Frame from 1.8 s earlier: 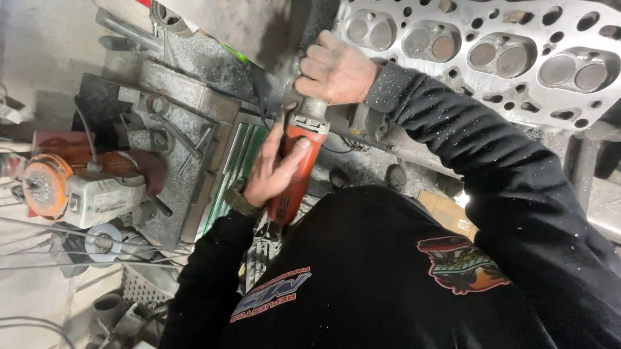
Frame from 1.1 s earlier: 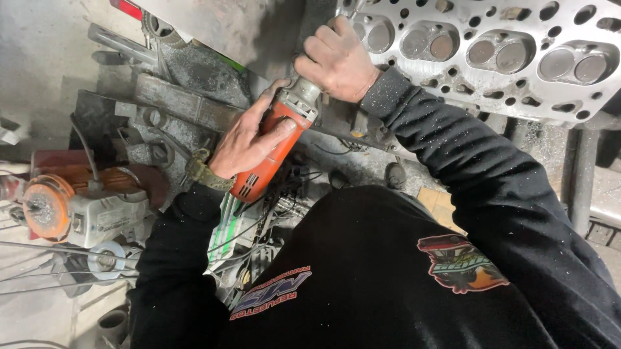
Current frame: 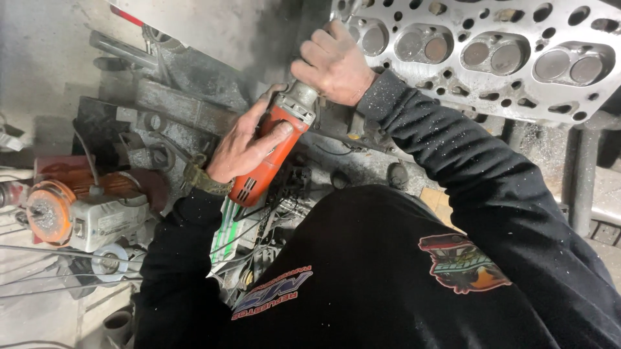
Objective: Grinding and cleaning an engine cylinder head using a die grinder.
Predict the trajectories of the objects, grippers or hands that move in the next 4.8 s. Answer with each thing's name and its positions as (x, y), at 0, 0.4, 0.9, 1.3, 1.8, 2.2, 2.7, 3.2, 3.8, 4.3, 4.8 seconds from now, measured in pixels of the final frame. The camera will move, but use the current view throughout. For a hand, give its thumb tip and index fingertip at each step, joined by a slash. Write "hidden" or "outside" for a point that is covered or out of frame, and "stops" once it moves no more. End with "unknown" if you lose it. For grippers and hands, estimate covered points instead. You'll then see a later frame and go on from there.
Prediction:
orange die grinder: (286, 126) (287, 129) (288, 129) (291, 130) (291, 132) (290, 130) (290, 128) (306, 140) stops
left hand: (287, 128)/(277, 83) (289, 131)/(277, 89) (290, 131)/(278, 91) (292, 132)/(280, 91) (292, 133)/(283, 94) (291, 132)/(282, 92) (292, 130)/(280, 89) (304, 144)/(300, 114) (303, 136)/(296, 109) stops
right hand: (307, 77)/(307, 71) (306, 78)/(308, 73) (309, 78)/(309, 73) (309, 79)/(311, 74) (307, 82)/(311, 75) (309, 80)/(310, 75) (311, 77)/(313, 73) (314, 84)/(317, 84) (314, 84)/(314, 80) stops

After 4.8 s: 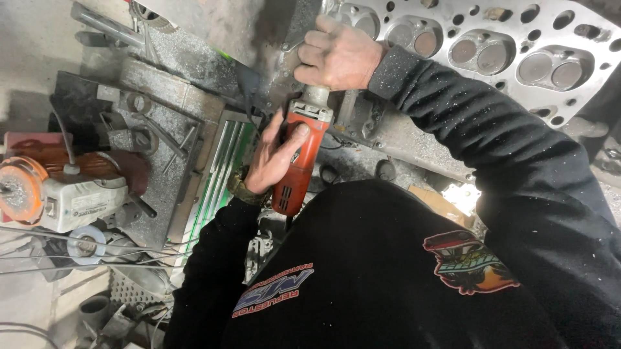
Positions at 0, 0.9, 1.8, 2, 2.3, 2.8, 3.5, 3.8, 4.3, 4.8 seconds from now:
left hand: (305, 127)/(301, 102) (306, 128)/(305, 107) (307, 128)/(304, 106) (307, 129)/(304, 103) (305, 128)/(304, 97) (312, 130)/(302, 101) (308, 130)/(306, 108) (310, 131)/(309, 112) (308, 131)/(303, 112) (305, 129)/(303, 112)
right hand: (317, 79)/(316, 72) (322, 83)/(317, 72) (324, 80)/(324, 71) (324, 80)/(326, 70) (324, 77)/(328, 69) (323, 79)/(327, 71) (321, 76)/(326, 70) (320, 82)/(322, 74) (317, 79)/(321, 72) (316, 84)/(317, 73)

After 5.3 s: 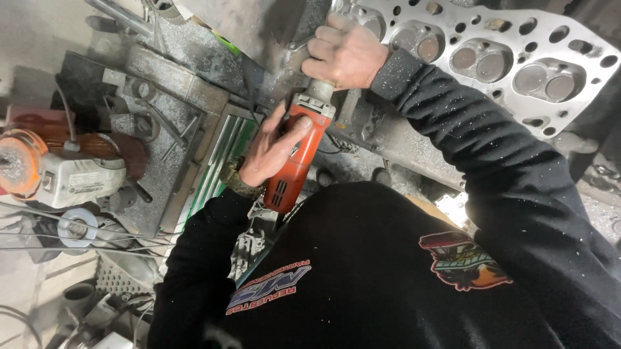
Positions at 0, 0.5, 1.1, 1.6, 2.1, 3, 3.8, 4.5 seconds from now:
orange die grinder: (307, 124) (308, 123) (303, 125) (304, 125) (302, 128) (301, 127) (301, 128) (306, 140)
left hand: (308, 121)/(302, 100) (308, 121)/(303, 106) (303, 122)/(300, 107) (305, 121)/(303, 106) (304, 125)/(297, 106) (303, 123)/(302, 105) (302, 124)/(301, 110) (307, 137)/(305, 117)
right hand: (318, 75)/(322, 66) (319, 75)/(320, 66) (315, 75)/(319, 67) (317, 80)/(318, 68) (313, 78)/(317, 70) (318, 78)/(317, 67) (314, 77)/(317, 69) (312, 89)/(318, 81)

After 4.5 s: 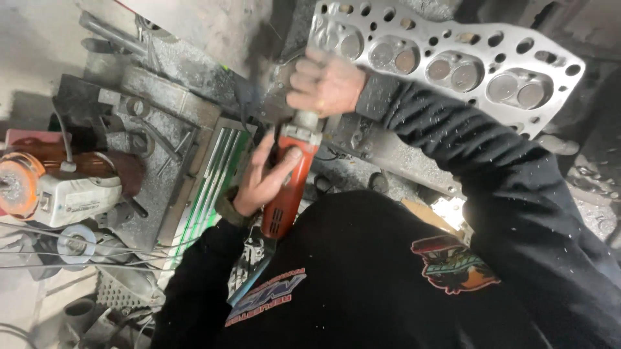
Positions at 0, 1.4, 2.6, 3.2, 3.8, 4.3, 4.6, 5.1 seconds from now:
left hand: (297, 149)/(295, 129) (306, 148)/(307, 131) (304, 151)/(308, 131) (305, 152)/(307, 135) (303, 151)/(304, 133) (301, 151)/(304, 130) (302, 153)/(304, 132) (302, 154)/(306, 136)
right hand: (300, 102)/(306, 95) (321, 104)/(320, 96) (321, 101)/(322, 98) (316, 104)/(316, 99) stops

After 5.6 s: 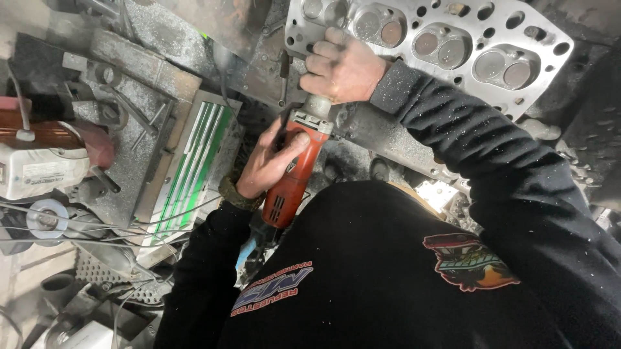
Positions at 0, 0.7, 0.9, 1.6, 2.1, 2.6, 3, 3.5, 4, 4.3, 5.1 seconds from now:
orange die grinder: (305, 139) (306, 136) (307, 130) (314, 121) (314, 121) (313, 123) (314, 124) (315, 123) (311, 123) stops
left hand: (306, 137)/(310, 117) (307, 133)/(309, 117) (307, 128)/(308, 111) (319, 118)/(319, 98) (317, 120)/(313, 92) (315, 120)/(316, 103) (318, 122)/(317, 107) (317, 122)/(317, 106) (313, 121)/(314, 101) (312, 120)/(316, 105) (309, 118)/(311, 105)
right hand: (322, 87)/(323, 80) (317, 86)/(317, 77) (317, 82)/(322, 74) (333, 68)/(339, 60) (334, 73)/(341, 62) (335, 80)/(342, 65) (333, 76)/(341, 65) (332, 80)/(338, 65) (329, 80)/(335, 65) stops

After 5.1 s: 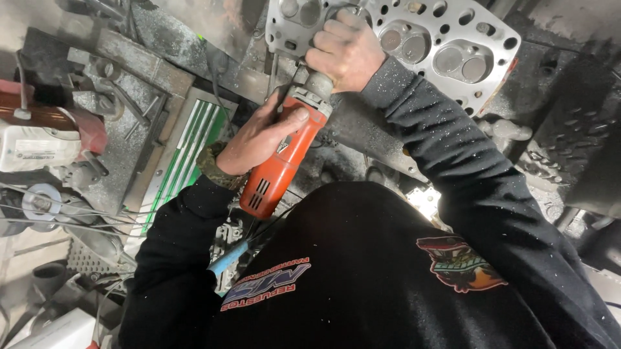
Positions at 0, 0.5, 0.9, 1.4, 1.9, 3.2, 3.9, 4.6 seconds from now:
orange die grinder: (302, 116) (302, 115) (301, 115) (300, 118) (302, 118) (310, 127) (323, 131) (319, 126)
left hand: (303, 114)/(305, 102) (299, 111)/(307, 106) (298, 111)/(306, 97) (301, 113)/(308, 103) (300, 112)/(308, 109) (302, 119)/(313, 110) (314, 125)/(324, 117) (309, 117)/(323, 110)
right hand: (319, 79)/(327, 63) (316, 80)/(323, 63) (316, 78)/(321, 63) (312, 80)/(317, 64) (312, 78)/(319, 64) (321, 89)/(315, 76) (329, 95)/(322, 83) (331, 86)/(323, 76)

